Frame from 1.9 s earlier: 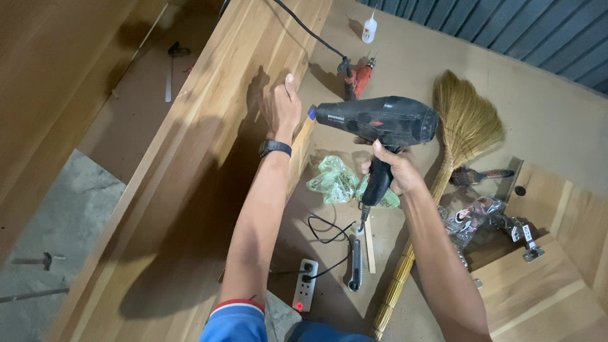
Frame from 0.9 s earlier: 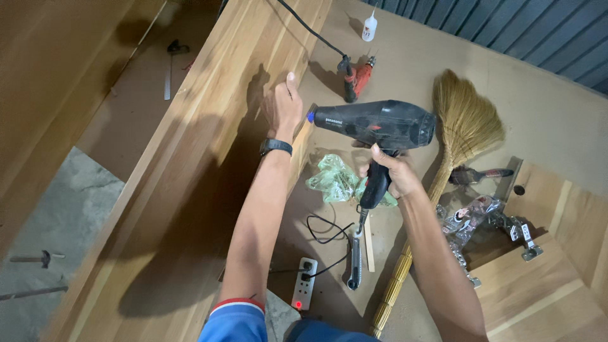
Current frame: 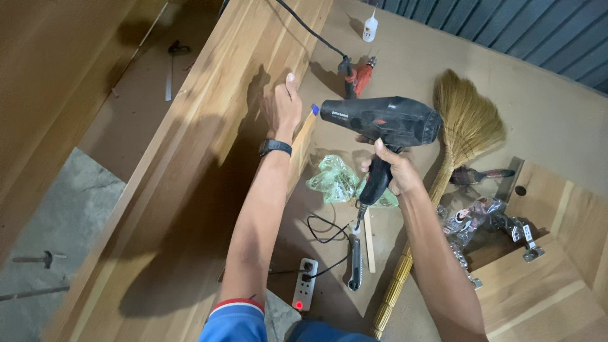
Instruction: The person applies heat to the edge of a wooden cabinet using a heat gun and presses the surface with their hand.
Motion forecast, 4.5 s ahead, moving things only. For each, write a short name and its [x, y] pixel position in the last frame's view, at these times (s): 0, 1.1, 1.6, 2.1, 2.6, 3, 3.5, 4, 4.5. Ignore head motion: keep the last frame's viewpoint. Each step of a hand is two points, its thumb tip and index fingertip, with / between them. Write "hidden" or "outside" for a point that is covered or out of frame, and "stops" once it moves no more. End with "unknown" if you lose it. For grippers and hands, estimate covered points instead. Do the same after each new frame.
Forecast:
black hair dryer: [388, 123] [387, 127] [382, 132] [379, 131] [378, 135] [380, 144] [379, 159] stops
left hand: [289, 75]/[292, 99] [288, 74]/[292, 100] [288, 76]/[292, 101] [287, 76]/[295, 93] [292, 76]/[296, 99] [295, 80]/[300, 104] [291, 79]/[301, 102] [296, 80]/[304, 104] [294, 80]/[300, 97]
right hand: [372, 138]/[365, 145] [371, 147]/[369, 150] [368, 153]/[368, 149] [367, 156]/[367, 152] [362, 154]/[360, 157] [360, 157]/[358, 159] [362, 172]/[359, 175] [365, 179]/[357, 188] [361, 173]/[354, 181]

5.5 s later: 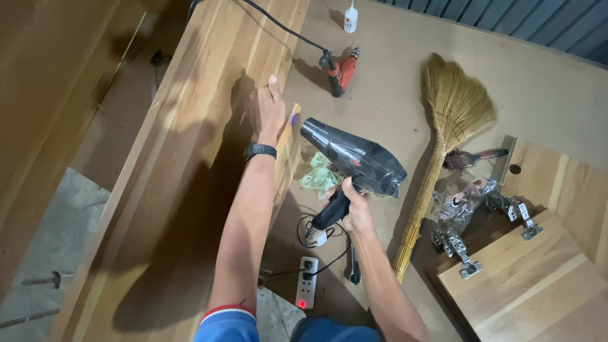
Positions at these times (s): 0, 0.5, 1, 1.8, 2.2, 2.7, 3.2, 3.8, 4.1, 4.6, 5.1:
black hair dryer: [358, 159] [360, 155] [362, 151] [380, 162] [383, 167] [382, 173] [383, 173] [405, 179] [398, 179] [393, 177] [393, 179]
small hinged wooden cabinet door: [283, 168] [283, 168] [283, 168] [276, 179] [284, 183] [281, 186] [283, 190] [291, 189] [287, 191] [285, 190] [282, 191]
left hand: [274, 81]/[283, 99] [272, 81]/[280, 97] [271, 80]/[278, 101] [294, 116]/[291, 120] [301, 107]/[299, 115] [297, 125]/[301, 112] [292, 117]/[294, 114] [297, 109]/[292, 111] [294, 124]/[303, 108] [292, 113]/[299, 108] [290, 123]/[298, 108]
right hand: [344, 180]/[336, 186] [346, 172]/[344, 176] [347, 166]/[344, 173] [366, 173]/[353, 178] [365, 177]/[358, 189] [362, 184]/[359, 188] [369, 185]/[357, 194] [382, 190]/[379, 195] [381, 191]/[371, 191] [378, 188]/[361, 200] [374, 192]/[368, 196]

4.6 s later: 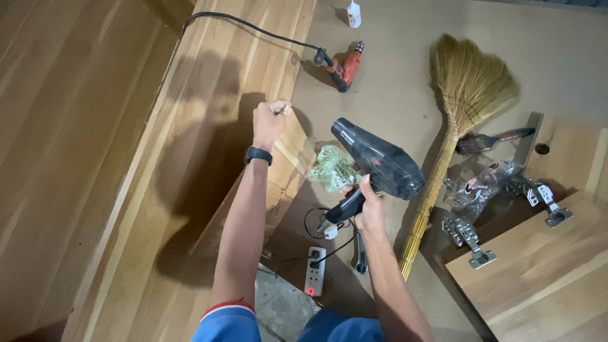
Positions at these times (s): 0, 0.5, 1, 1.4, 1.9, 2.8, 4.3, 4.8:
black hair dryer: [380, 161] [380, 162] [377, 162] [376, 164] [374, 167] [365, 170] [346, 131] [349, 128]
small hinged wooden cabinet door: [277, 179] [276, 180] [276, 178] [275, 180] [274, 179] [275, 178] [258, 178] [258, 178]
left hand: [286, 109]/[292, 104] [285, 118]/[292, 104] [283, 109]/[290, 103] [287, 117]/[294, 104] [285, 111]/[293, 103] [292, 111]/[298, 102] [270, 92]/[267, 89] [268, 94]/[264, 91]
right hand: [366, 172]/[351, 185] [361, 176]/[358, 181] [361, 176]/[356, 181] [357, 177]/[359, 180] [355, 181]/[357, 179] [348, 182]/[349, 184] [324, 156]/[333, 139] [324, 152]/[339, 134]

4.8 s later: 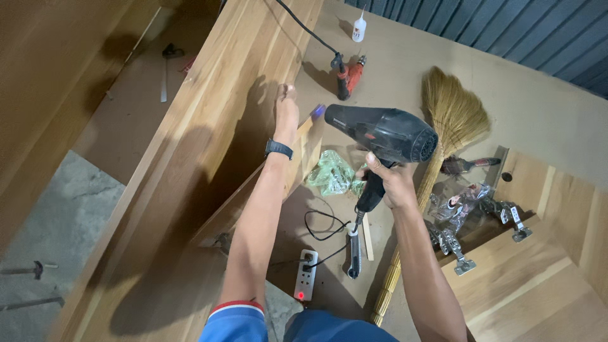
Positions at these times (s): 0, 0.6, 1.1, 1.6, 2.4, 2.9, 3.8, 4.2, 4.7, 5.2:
right hand: [362, 154]/[372, 138] [358, 152]/[363, 143] [358, 151]/[369, 139] [359, 149]/[364, 150] [371, 149]/[374, 136] [371, 153]/[384, 133] [368, 151]/[374, 134] [368, 146]/[374, 130] [360, 151]/[367, 137] [368, 146]/[377, 131]

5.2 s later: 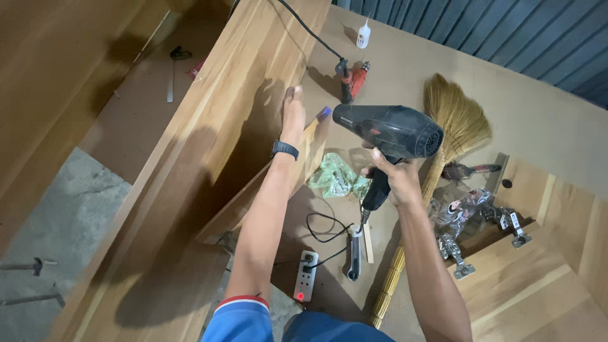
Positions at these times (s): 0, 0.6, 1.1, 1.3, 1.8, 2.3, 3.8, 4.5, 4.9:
black hair dryer: [393, 131] [386, 134] [391, 134] [388, 134] [416, 146] [405, 185] [396, 173] [400, 119] [398, 83]
small hinged wooden cabinet door: [299, 171] [299, 171] [299, 171] [299, 171] [299, 171] [299, 177] [317, 183] [281, 185] [274, 183]
left hand: [298, 89]/[291, 90] [298, 87]/[292, 88] [298, 88]/[296, 88] [297, 86]/[292, 86] [318, 99]/[328, 90] [315, 123]/[331, 107] [329, 104]/[334, 95] [273, 169]/[264, 148] [267, 170]/[257, 147]
right hand: [370, 149]/[379, 135] [364, 157]/[378, 137] [365, 151]/[375, 137] [364, 156]/[379, 137] [391, 152]/[395, 153] [385, 187]/[390, 190] [376, 187]/[371, 197] [374, 141]/[375, 141] [377, 96]/[379, 107]

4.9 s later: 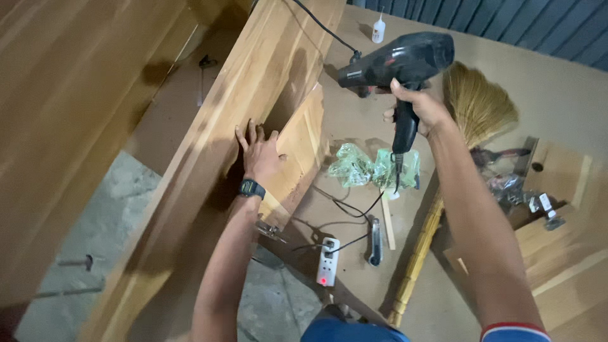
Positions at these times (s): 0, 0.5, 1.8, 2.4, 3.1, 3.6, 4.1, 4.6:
black hair dryer: [404, 65] [383, 60] [374, 64] [373, 63] [375, 63] [372, 70] [368, 72] [375, 67]
left hand: [284, 158]/[275, 137] [287, 155]/[277, 132] [280, 156]/[274, 140] [281, 158]/[273, 139] [281, 157]/[272, 143] [281, 157]/[273, 138] [285, 147]/[273, 135] [284, 141]/[274, 135]
right hand: [383, 78]/[388, 91] [366, 84]/[374, 87] [362, 91]/[369, 79] [362, 91]/[365, 82] [362, 86]/[366, 75] [363, 96]/[366, 82] [359, 96]/[364, 84] [361, 91]/[369, 84]

